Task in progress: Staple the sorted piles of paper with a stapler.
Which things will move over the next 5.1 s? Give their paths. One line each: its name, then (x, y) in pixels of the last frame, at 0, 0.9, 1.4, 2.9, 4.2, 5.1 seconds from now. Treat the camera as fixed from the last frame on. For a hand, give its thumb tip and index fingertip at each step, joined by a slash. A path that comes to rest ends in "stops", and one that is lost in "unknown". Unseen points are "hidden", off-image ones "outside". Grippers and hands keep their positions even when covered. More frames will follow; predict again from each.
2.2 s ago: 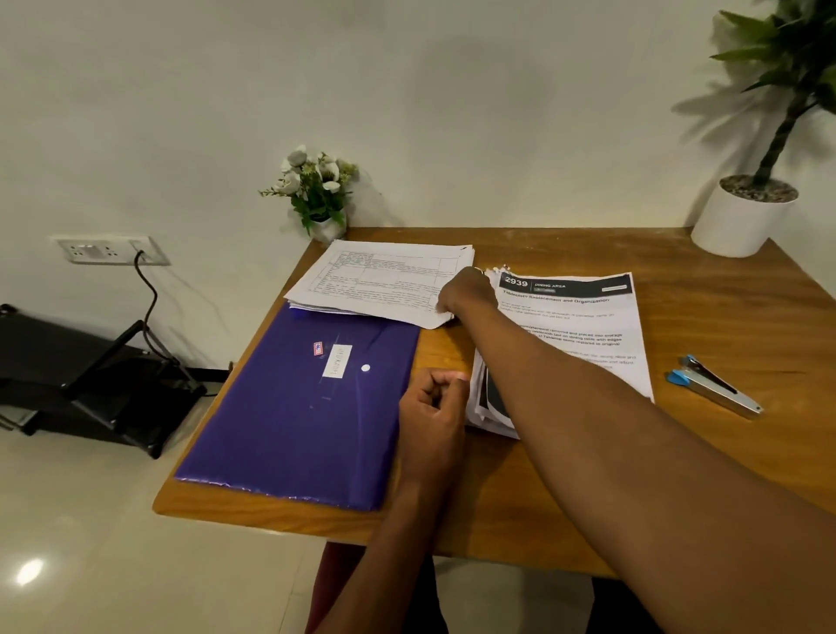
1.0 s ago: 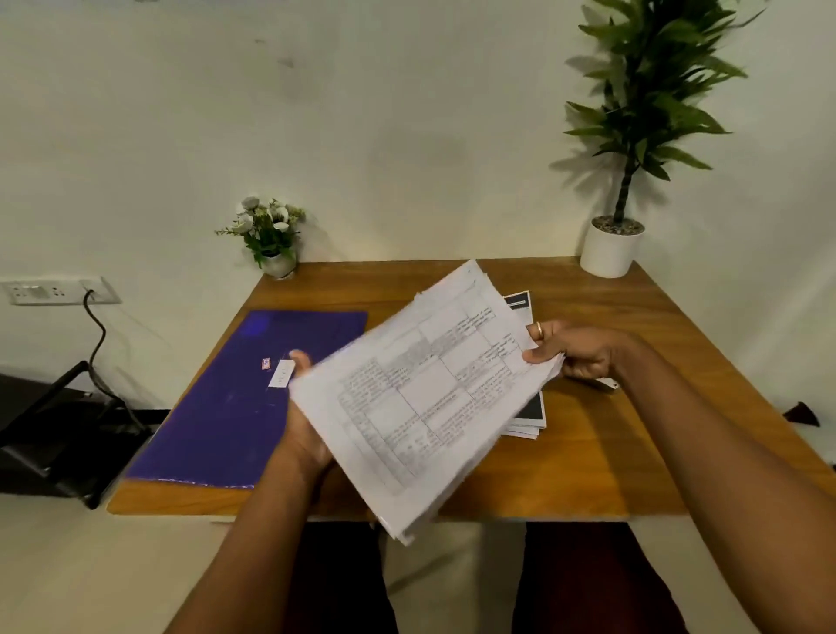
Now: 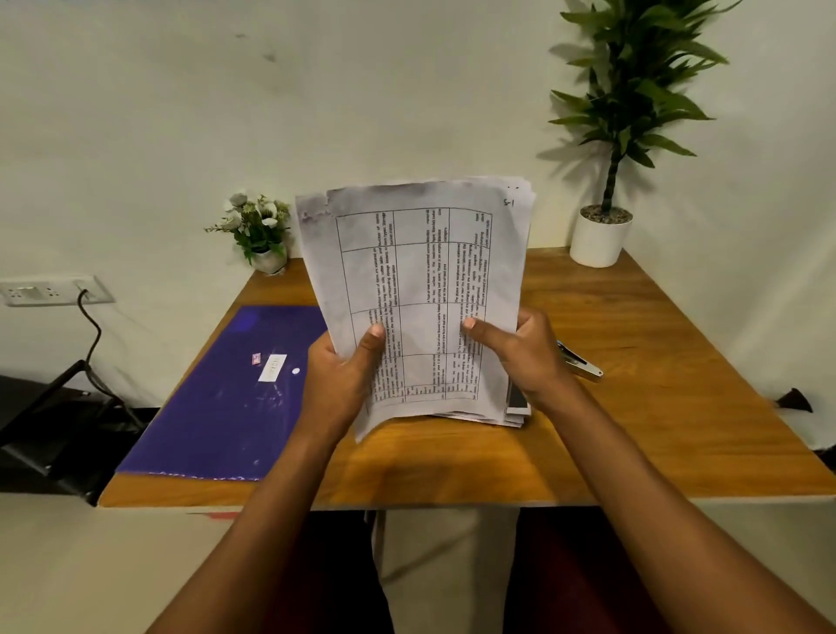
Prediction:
paper stack printed with tables: (415, 301) (372, 311) (438, 347) (432, 376) (437, 331) (431, 344)
left hand: (380, 329)/(381, 322) (391, 380)/(379, 366) (337, 356)/(332, 343) (363, 408)/(360, 394) (388, 359)/(382, 339) (400, 412)/(389, 385)
right hand: (466, 324)/(467, 305) (456, 378)/(463, 356) (504, 364)/(509, 332) (493, 412)/(503, 395) (470, 359)/(476, 337) (464, 412)/(472, 392)

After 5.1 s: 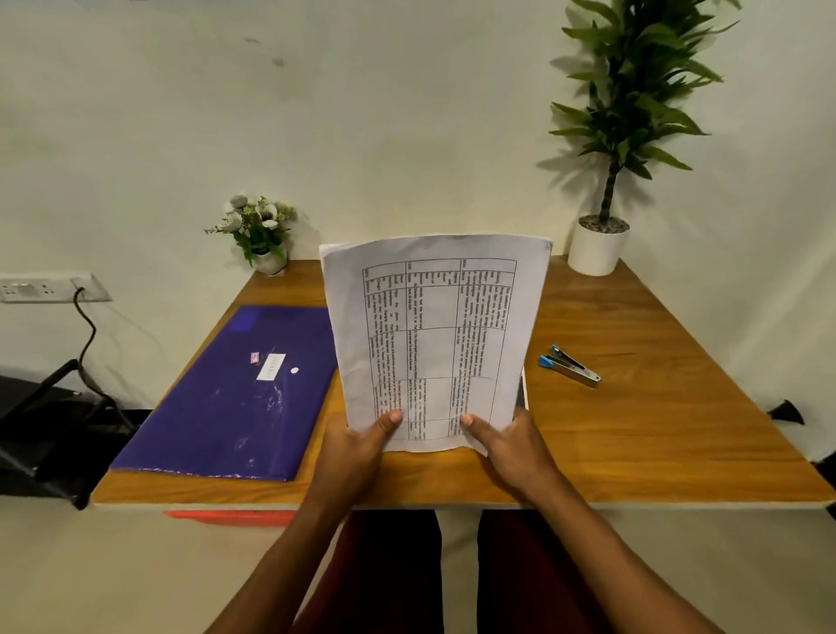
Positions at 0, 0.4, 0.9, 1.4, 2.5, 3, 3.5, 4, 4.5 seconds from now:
paper stack printed with tables: (431, 345) (397, 313) (428, 359) (422, 387) (462, 319) (442, 344) (438, 341) (377, 314) (435, 327)
left hand: (399, 412)/(389, 385) (427, 399)/(407, 377) (333, 375)/(328, 356) (363, 413)/(361, 391) (369, 376)/(362, 370) (404, 366)/(398, 350) (405, 391)/(389, 364) (384, 377)/(368, 360) (331, 339)/(325, 328)
right hand: (463, 414)/(471, 394) (438, 397)/(456, 364) (497, 382)/(506, 362) (491, 409)/(499, 393) (478, 365)/(490, 332) (477, 361)/(486, 350) (474, 386)/(477, 370) (484, 386)/(490, 365) (491, 378)/(500, 346)

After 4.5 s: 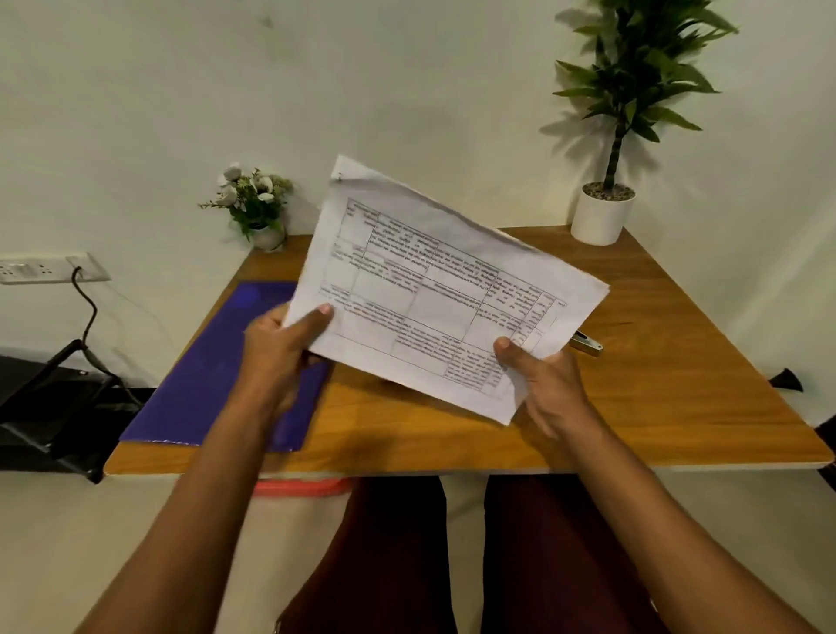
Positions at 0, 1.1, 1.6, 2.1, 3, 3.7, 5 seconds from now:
paper stack printed with tables: (438, 295) (436, 334) (459, 408) (450, 409) (454, 432) (458, 432) (455, 423)
silver and blue stapler: (585, 341) (585, 341) (585, 341) (585, 341) (481, 295) (412, 333) (582, 319)
left hand: (332, 309)/(326, 299) (355, 356)/(357, 340) (376, 368)/(383, 360) (378, 335)/(382, 342) (395, 349)/(397, 357) (396, 349)/(393, 372) (391, 345)/(397, 344)
right hand: (494, 345)/(504, 314) (504, 334)/(516, 308) (455, 327)/(448, 315) (476, 347)/(473, 336) (473, 319)/(473, 289) (409, 344)/(408, 333) (566, 326)/(580, 301)

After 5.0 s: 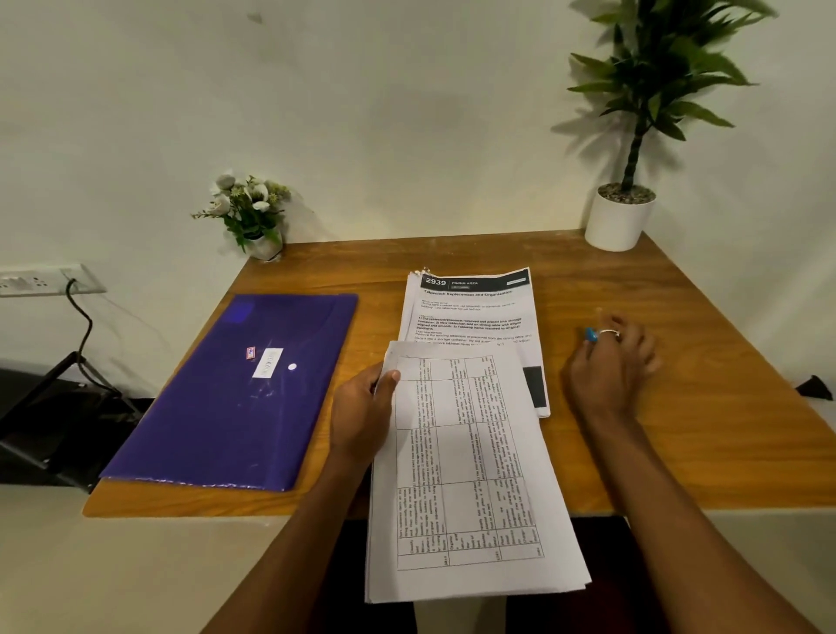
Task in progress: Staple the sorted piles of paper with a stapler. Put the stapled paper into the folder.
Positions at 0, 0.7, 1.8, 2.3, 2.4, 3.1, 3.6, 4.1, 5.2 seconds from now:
paper stack printed with tables: (465, 457) (487, 334) (472, 341) (466, 256) (463, 283) (474, 350) stops
paper stack with black header and footer: (475, 332) (475, 332) (404, 259) (370, 206) (380, 215) hidden hidden hidden hidden
left hand: (393, 371)/(400, 369) (413, 304)/(411, 338) (426, 329)/(414, 316) (419, 258)/(407, 244) (424, 296)/(415, 283) (429, 350)/(420, 355) (395, 348)/(385, 359) (290, 360)/(282, 383) (286, 367)/(281, 371)
right hand: (585, 346)/(600, 318) (525, 320)/(536, 308) (504, 325)/(535, 307) (501, 282)/(508, 261) (498, 308)/(504, 291) (507, 357)/(533, 327) (510, 366)/(542, 329) (553, 348)/(548, 342) (313, 357)/(305, 326)

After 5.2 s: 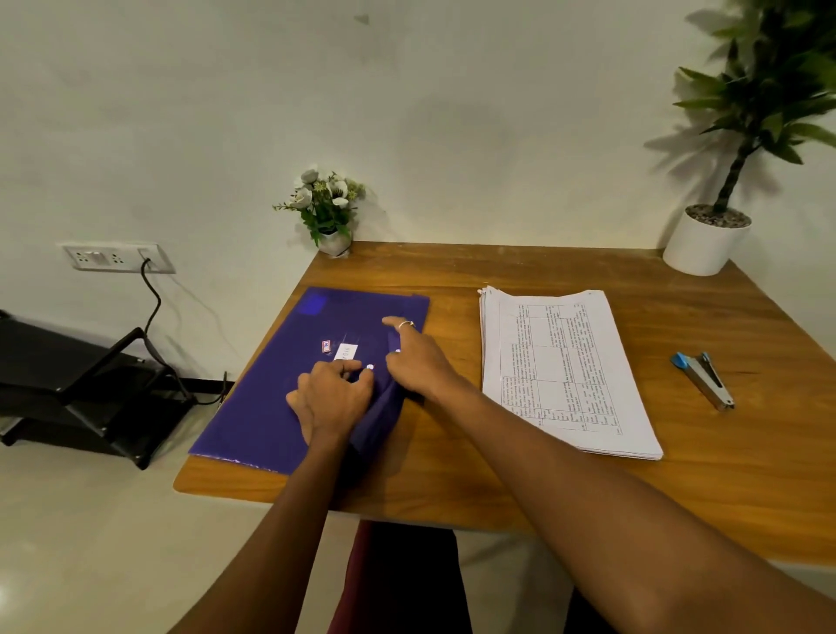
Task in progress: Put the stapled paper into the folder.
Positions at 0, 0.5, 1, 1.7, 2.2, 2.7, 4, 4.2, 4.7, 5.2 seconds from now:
paper stack printed with tables: (562, 366) (562, 366) (562, 366) (556, 368) (562, 427) (526, 442) (470, 387) (438, 399) (375, 413) (334, 423)
purple plastic folder: (311, 379) (320, 379) (322, 396) (330, 397) (327, 399) (323, 399) (340, 417) (353, 415) (372, 410) (351, 416)
left hand: (363, 363)/(356, 367) (371, 362)/(369, 367) (388, 371)/(399, 363) (450, 392)/(402, 367) (456, 391)/(404, 364) (444, 391)/(400, 364) (406, 393)/(405, 397) (422, 377)/(426, 383) (432, 369)/(423, 338) (420, 385)/(421, 361)
right hand: (392, 357)/(383, 324) (439, 380)/(440, 370) (539, 326)/(559, 307) (593, 341)/(595, 336) (589, 362)/(583, 357) (523, 403)/(557, 357) (478, 347)/(494, 324) (452, 358)/(463, 345) (437, 408)/(439, 360) (462, 373)/(465, 342)

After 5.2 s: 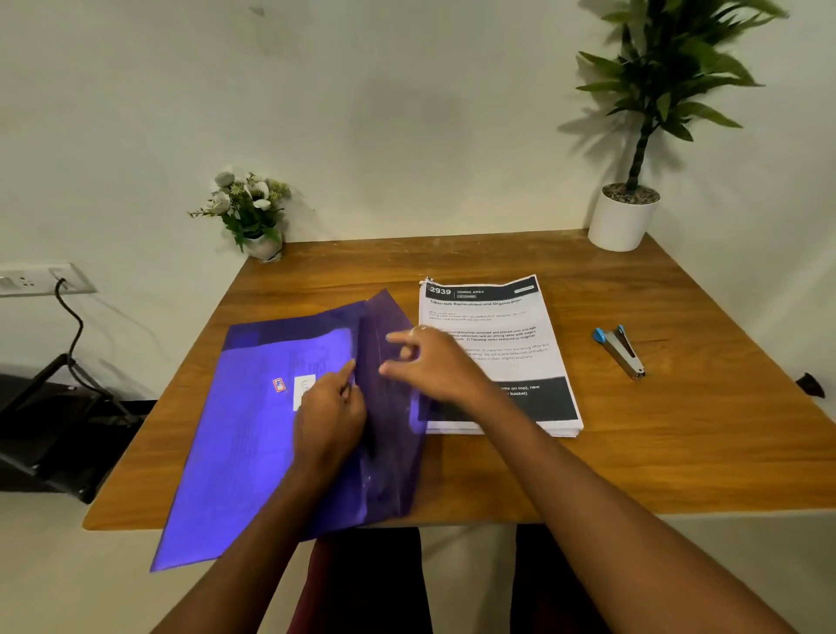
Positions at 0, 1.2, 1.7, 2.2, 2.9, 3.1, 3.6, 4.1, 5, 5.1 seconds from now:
paper stack with black header and footer: (496, 350) (487, 359) (524, 354) (466, 395) (416, 387) (415, 395) (295, 427) (270, 422) stops
paper stack with plain text: hidden (506, 358) (506, 358) (506, 358) (506, 358) (506, 358) (506, 358) (506, 358) (492, 350) (492, 348)
left hand: (349, 385)/(351, 360) (355, 394)/(376, 367) (349, 399)/(383, 384) (332, 390)/(326, 371) (357, 407)/(370, 372) (358, 408)/(374, 372) (374, 384)/(365, 357) (358, 402)/(370, 372) (362, 412)/(393, 400) (362, 413)/(393, 400)
right hand: (388, 368)/(392, 337) (520, 330)/(532, 320) (550, 323)/(554, 320) (482, 358)/(487, 349) (441, 344)/(455, 324) (433, 345)/(447, 322) (381, 382)/(374, 367) (379, 362)/(374, 352) (529, 322)/(531, 314) (534, 317)/(535, 311)

